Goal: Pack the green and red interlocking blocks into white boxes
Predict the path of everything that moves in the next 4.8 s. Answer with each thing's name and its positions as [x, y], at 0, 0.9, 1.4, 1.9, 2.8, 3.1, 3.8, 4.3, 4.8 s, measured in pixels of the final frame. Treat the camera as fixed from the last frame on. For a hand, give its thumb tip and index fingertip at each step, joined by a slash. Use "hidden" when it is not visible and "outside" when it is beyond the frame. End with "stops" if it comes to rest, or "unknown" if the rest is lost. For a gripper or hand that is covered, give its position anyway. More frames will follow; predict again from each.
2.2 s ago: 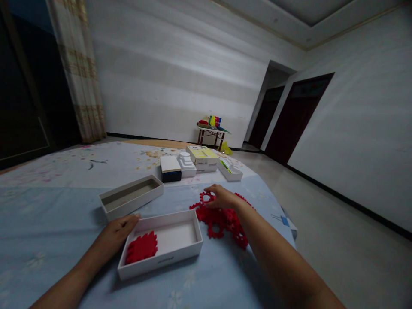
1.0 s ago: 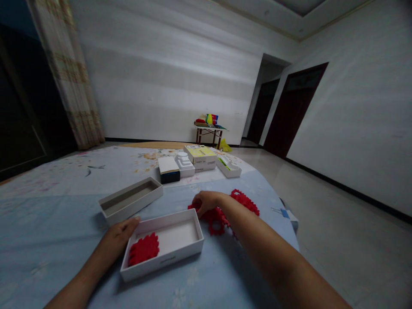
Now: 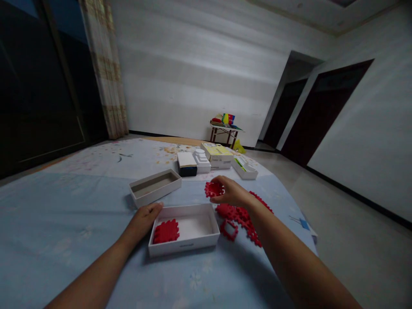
red open-frame interlocking block: [214, 189] [191, 219] [189, 229] [189, 230] [191, 230] [188, 231] stops
left hand: [165, 204]/[165, 216] [165, 205]/[164, 217] [166, 205]/[165, 216] [166, 205]/[167, 213] [166, 204]/[167, 213] [167, 204]/[168, 213] [166, 204]/[167, 209] [164, 203]/[165, 208] [163, 203]/[164, 207]
right hand: [211, 203]/[210, 186] [194, 240]/[188, 212] [198, 227]/[192, 223] [198, 232]/[187, 219] [197, 226]/[197, 219] [192, 232]/[192, 223] [227, 204]/[224, 194] [235, 195]/[235, 185] [228, 200]/[229, 187]

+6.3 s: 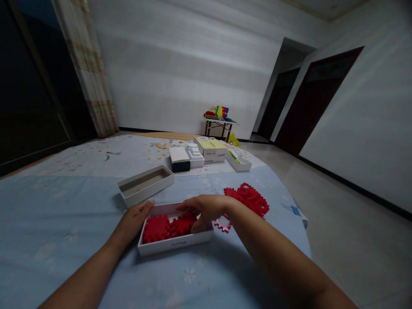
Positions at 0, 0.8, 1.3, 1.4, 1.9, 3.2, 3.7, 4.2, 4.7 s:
small stack of red interlocking blocks: hidden hidden hidden hidden hidden [242, 192] [245, 192] [237, 199] [209, 201]
left hand: [157, 202]/[158, 214] [157, 202]/[158, 213] [158, 202]/[160, 210] [157, 202]/[160, 209] [155, 202]/[156, 206] [156, 201]/[157, 207] [155, 200]/[157, 205] [155, 201]/[157, 205] [157, 202]/[159, 212]
right hand: [194, 235]/[176, 210] [197, 224]/[185, 212] [211, 204]/[199, 196] [223, 197]/[215, 190] [225, 210]/[222, 198] [244, 199]/[240, 181] [246, 197]/[245, 181] [240, 208]/[237, 194] [215, 212]/[206, 186]

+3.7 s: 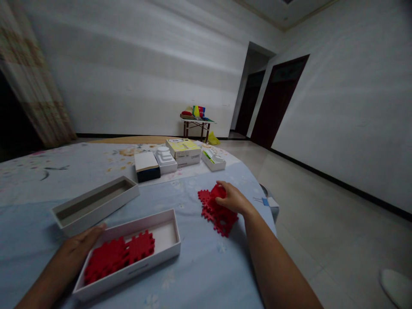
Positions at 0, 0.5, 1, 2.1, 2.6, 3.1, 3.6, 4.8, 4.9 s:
small stack of red interlocking blocks: [219, 193] [211, 202] [175, 212] [149, 235] [166, 221] [166, 237] [165, 239] stops
left hand: [105, 225]/[112, 229] [105, 226]/[112, 229] [108, 227]/[114, 237] [106, 227]/[110, 242] [106, 228]/[110, 243] [107, 228]/[111, 241] [108, 227]/[114, 238] [105, 225]/[113, 227] [105, 225]/[113, 226]
right hand: [218, 199]/[217, 182] [212, 212]/[209, 197] [179, 225]/[167, 198] [147, 257]/[132, 232] [164, 242]/[152, 218] [168, 249]/[156, 230] [166, 237]/[160, 233] [210, 204]/[206, 190] [210, 197]/[205, 184]

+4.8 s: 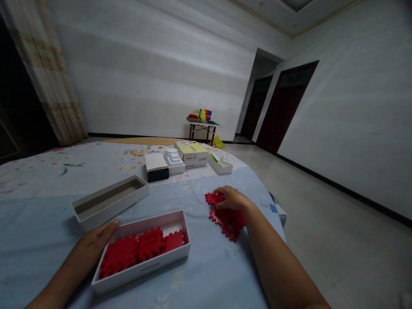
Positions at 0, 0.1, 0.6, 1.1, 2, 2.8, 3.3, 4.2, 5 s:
stack of red lattice blocks: [217, 198] [216, 193] [212, 195] [216, 214] [203, 202] [205, 204] [204, 204] [173, 234] [175, 238]
left hand: [120, 221]/[125, 223] [119, 221]/[125, 223] [120, 221]/[126, 224] [120, 221]/[126, 225] [121, 223]/[127, 227] [121, 223]/[127, 228] [121, 222]/[126, 226] [123, 223]/[126, 234] [124, 221]/[124, 236]
right hand: [218, 207]/[214, 192] [218, 200]/[214, 186] [214, 203]/[209, 186] [225, 226]/[207, 208] [205, 210]/[201, 190] [209, 215]/[200, 195] [206, 215]/[200, 194] [181, 245]/[166, 225] [181, 240]/[167, 225]

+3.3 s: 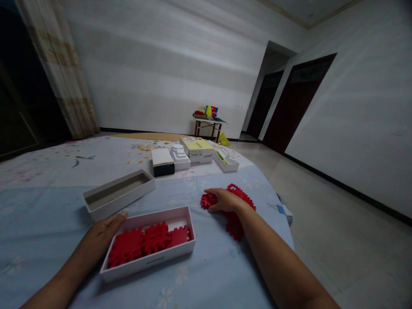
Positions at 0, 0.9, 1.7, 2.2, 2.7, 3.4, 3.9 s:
stack of red lattice blocks: [209, 201] [178, 229] [180, 233] stops
pile of red interlocking blocks: [238, 214] [238, 214] [238, 214] [238, 214] [235, 209] [207, 196] [201, 197]
left hand: [127, 215]/[133, 219] [130, 215]/[133, 226] [130, 214]/[130, 228] [130, 215]/[134, 222] stops
right hand: [211, 212]/[205, 191] [186, 240]/[172, 219] [186, 236]/[172, 220] [180, 233]/[171, 216] [230, 220]/[231, 188] [202, 212]/[210, 183] [215, 182]/[217, 178]

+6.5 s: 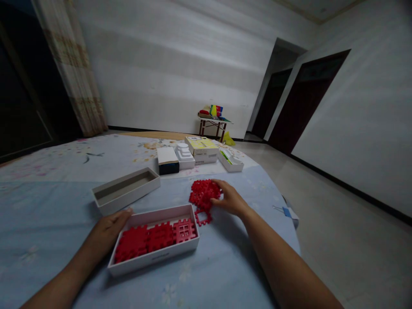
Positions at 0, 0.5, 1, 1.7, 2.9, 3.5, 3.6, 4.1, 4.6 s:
red open-frame interlocking block: [213, 194] [189, 221] [187, 225] [185, 228] stops
red lattice interlocking block: hidden hidden hidden [209, 198] [162, 232] [158, 236] [157, 237] [161, 235] [161, 235]
left hand: [135, 211]/[139, 219] [135, 211]/[133, 225] [135, 212]/[137, 223] [134, 211]/[139, 218] [135, 212]/[136, 224] [136, 212]/[135, 226] [137, 211]/[135, 225] [136, 211]/[139, 220] [136, 211]/[137, 224]
right hand: [212, 201]/[209, 181] [197, 239]/[178, 211] [194, 235]/[181, 217] [204, 208]/[205, 191] [171, 232]/[164, 216] [164, 244]/[159, 238] [164, 248]/[158, 242] [205, 219]/[200, 208] [207, 228]/[200, 215]

